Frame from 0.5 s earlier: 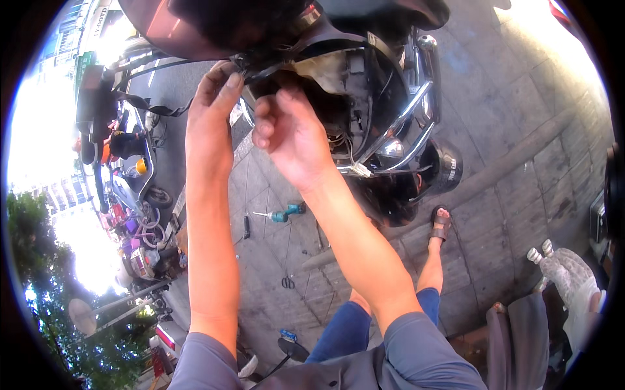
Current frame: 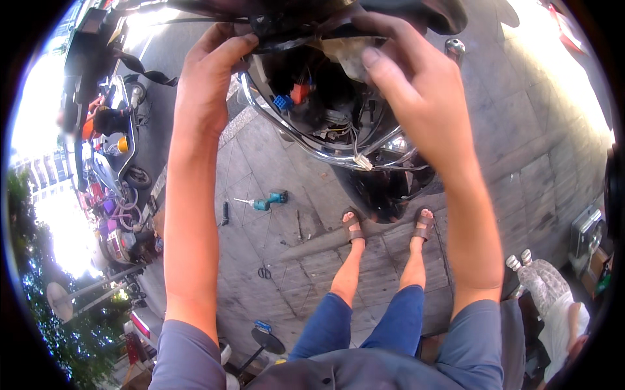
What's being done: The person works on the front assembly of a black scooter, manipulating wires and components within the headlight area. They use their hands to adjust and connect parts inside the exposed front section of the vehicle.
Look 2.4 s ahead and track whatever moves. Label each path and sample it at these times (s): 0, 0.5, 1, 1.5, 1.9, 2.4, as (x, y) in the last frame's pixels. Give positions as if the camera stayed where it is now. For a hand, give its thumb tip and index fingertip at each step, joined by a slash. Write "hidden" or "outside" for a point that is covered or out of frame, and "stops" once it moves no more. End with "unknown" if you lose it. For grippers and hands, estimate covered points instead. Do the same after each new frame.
left hand: (247, 36)/(251, 25) (250, 33)/(249, 19) (282, 282)/(280, 276) (365, 371)/(372, 366) (420, 379)/(426, 370) outside
right hand: (372, 56)/(362, 24) (385, 62)/(358, 15) (400, 237)/(398, 230) (331, 294)/(326, 281) (327, 357)/(324, 351) (343, 366)/(343, 366)

